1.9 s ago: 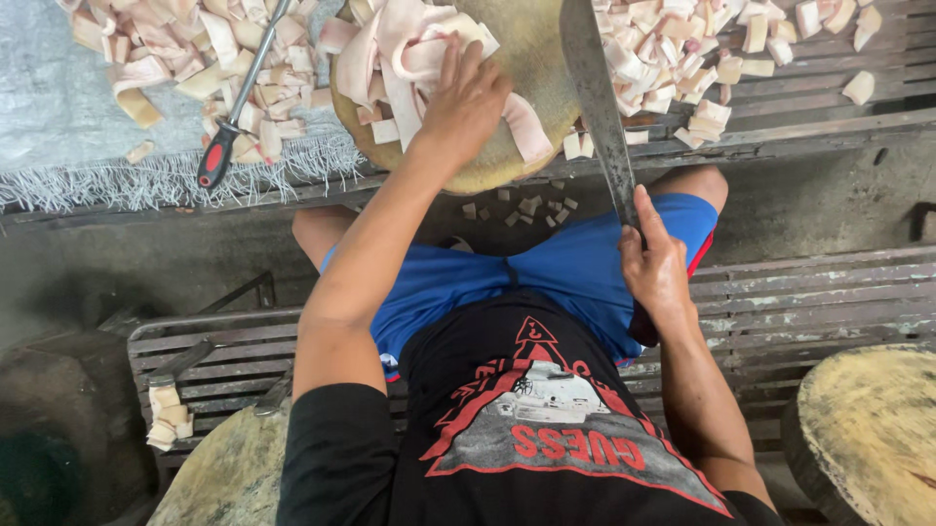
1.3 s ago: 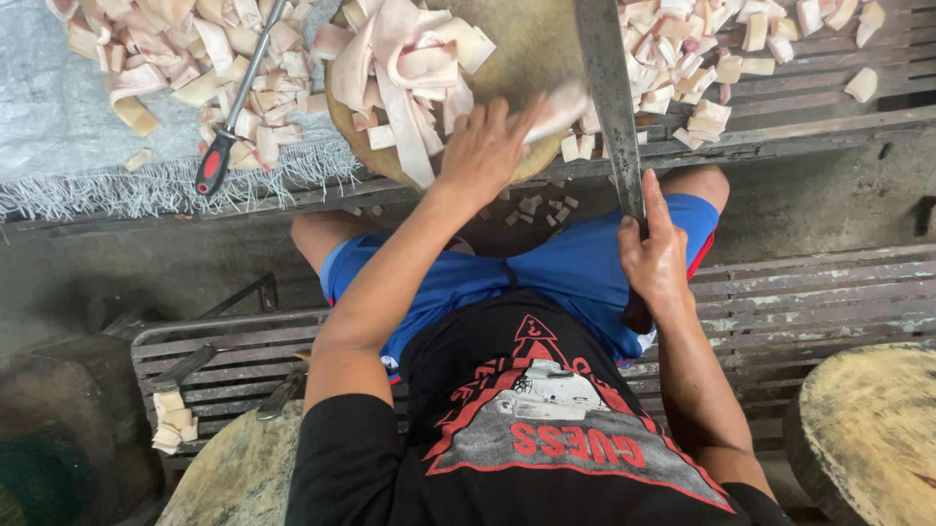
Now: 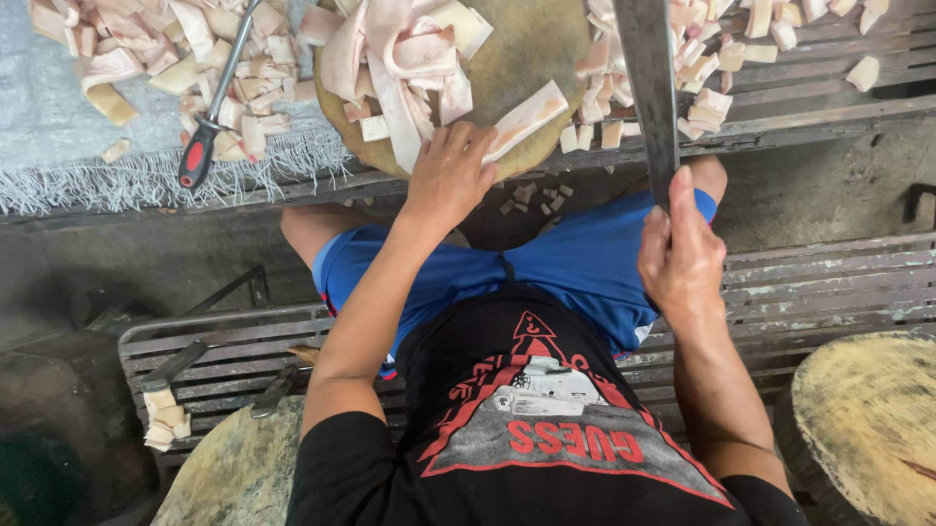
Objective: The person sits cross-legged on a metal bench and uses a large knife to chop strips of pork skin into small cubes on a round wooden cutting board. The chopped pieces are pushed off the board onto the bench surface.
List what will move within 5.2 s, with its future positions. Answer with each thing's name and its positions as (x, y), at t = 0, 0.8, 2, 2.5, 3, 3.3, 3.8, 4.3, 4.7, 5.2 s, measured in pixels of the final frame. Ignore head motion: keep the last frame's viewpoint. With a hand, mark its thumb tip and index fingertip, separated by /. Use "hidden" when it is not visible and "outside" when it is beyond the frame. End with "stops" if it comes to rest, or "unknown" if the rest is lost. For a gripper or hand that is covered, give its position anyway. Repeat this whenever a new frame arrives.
large long-bladed knife: (655, 102) (606, 109) (560, 128) (566, 109) (638, 62) (682, 69) (645, 95) (690, 103) (639, 91) (636, 105)
pork skin strip with a reddish mark: (519, 123) (515, 127) (524, 118) (519, 96) hidden hidden hidden hidden hidden hidden
flat pale pork skin strip: hidden hidden hidden hidden hidden (416, 36) (454, 12) (544, 101) (532, 120) (519, 126)
left hand: (490, 170)/(492, 132) (495, 162)/(496, 143) (520, 142)/(518, 123) (430, 88)/(431, 48) (411, 74)/(390, 46) (395, 60)/(397, 28) (445, 62)/(440, 26) (502, 146)/(524, 116) (508, 160)/(514, 131) (487, 170)/(480, 137)
right hand: (653, 210)/(680, 168) (633, 220)/(647, 176) (612, 237)/(613, 188) (614, 229)/(620, 183) (661, 157)/(671, 115) (684, 153)/(704, 106) (647, 194)/(670, 147) (677, 205)/(710, 173) (653, 208)/(675, 163) (646, 218)/(671, 175)

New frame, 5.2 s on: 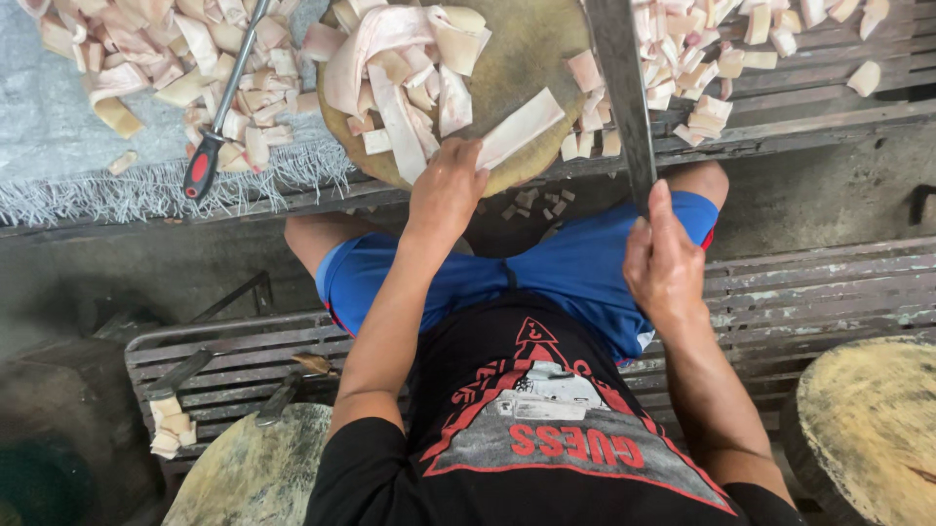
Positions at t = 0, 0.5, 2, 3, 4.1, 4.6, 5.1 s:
large long-bladed knife: (629, 110) (585, 119) (585, 115) (638, 103) (577, 113) (594, 111) (609, 110)
flat pale pork skin strip: (515, 131) (522, 128) (530, 110) hidden hidden hidden hidden
folded pork skin strip: (459, 39) (459, 39) (459, 39) (542, 98) (522, 126) stops
left hand: (485, 175)/(477, 143) (495, 164)/(491, 137) (426, 55)/outside (531, 123)/(526, 92) (482, 163)/(488, 138) (495, 146)/(499, 137) (499, 142)/(502, 132)
right hand: (642, 220)/(664, 178) (617, 229)/(627, 184) (622, 232)/(634, 190) (643, 194)/(670, 149) (623, 227)/(628, 181) (632, 230)/(640, 187) (633, 229)/(649, 192)

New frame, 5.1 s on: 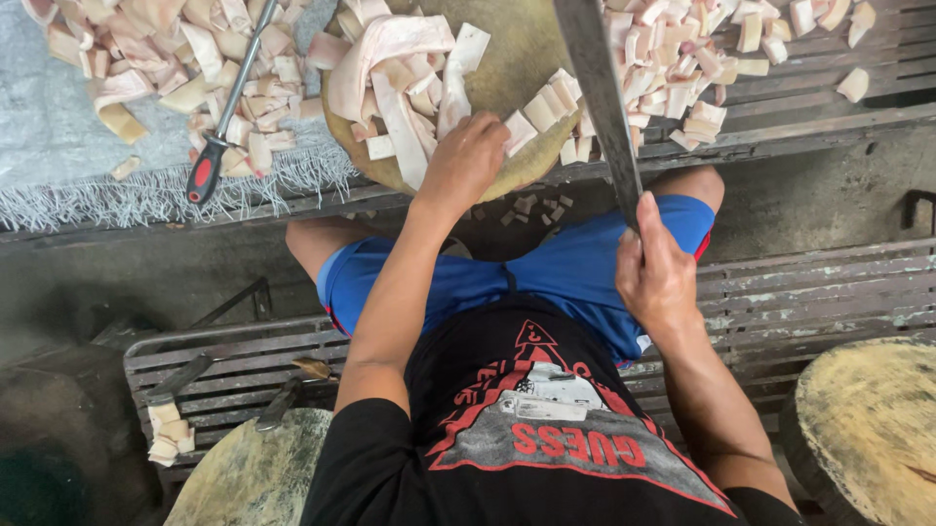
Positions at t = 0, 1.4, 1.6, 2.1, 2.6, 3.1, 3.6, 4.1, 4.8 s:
large long-bladed knife: (608, 117) (618, 119) (602, 117) (581, 123) (540, 135) (542, 130) (542, 133) (544, 138) (620, 92)
whitish pork skin strip: (458, 76) (515, 145) (515, 118) (526, 118) (501, 133) (513, 138) (514, 139) (514, 133) hidden
left hand: (500, 148)/(503, 138) (510, 184)/(506, 143) (507, 148)/(502, 123) (500, 143)/(513, 107) (465, 161)/(475, 133) (485, 145)/(503, 134) (494, 142)/(508, 133) (453, 135)/(459, 107) (364, 78)/(358, 53)
right hand: (632, 233)/(647, 196) (639, 211)/(656, 165) (632, 214)/(644, 168) (621, 231)/(628, 189) (603, 243)/(598, 201) (602, 247)/(599, 195) (603, 247)/(600, 200) (607, 247)/(608, 203) (645, 184)/(657, 138)

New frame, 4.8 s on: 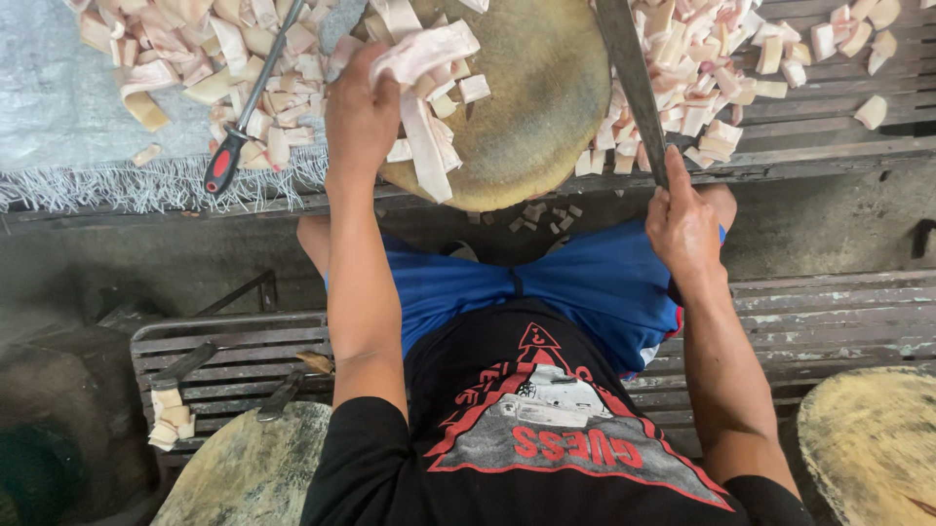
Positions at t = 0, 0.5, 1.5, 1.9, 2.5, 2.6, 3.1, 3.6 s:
large long-bladed knife: (641, 102) (642, 134) (588, 129) (593, 136) (608, 130) (660, 130) (672, 132) (647, 140)
long wide pink pork skin strip: (414, 54) (538, 136) (535, 150) (535, 154) (519, 149) (519, 153) (532, 148) (541, 148)
left hand: (386, 76)/(382, 51) (506, 153)/(512, 131) (489, 174)/(485, 153) (495, 170)/(492, 152) (500, 165)/(492, 152) (504, 164)/(498, 150) (519, 151)/(511, 136) (520, 147)/(516, 140)
right hand: (661, 195)/(676, 150) (651, 225)/(675, 179) (631, 243)/(636, 196) (631, 247)/(638, 202) (647, 237)/(656, 192) (664, 234)/(690, 195) (672, 244)/(701, 215) (658, 245)/(685, 214)

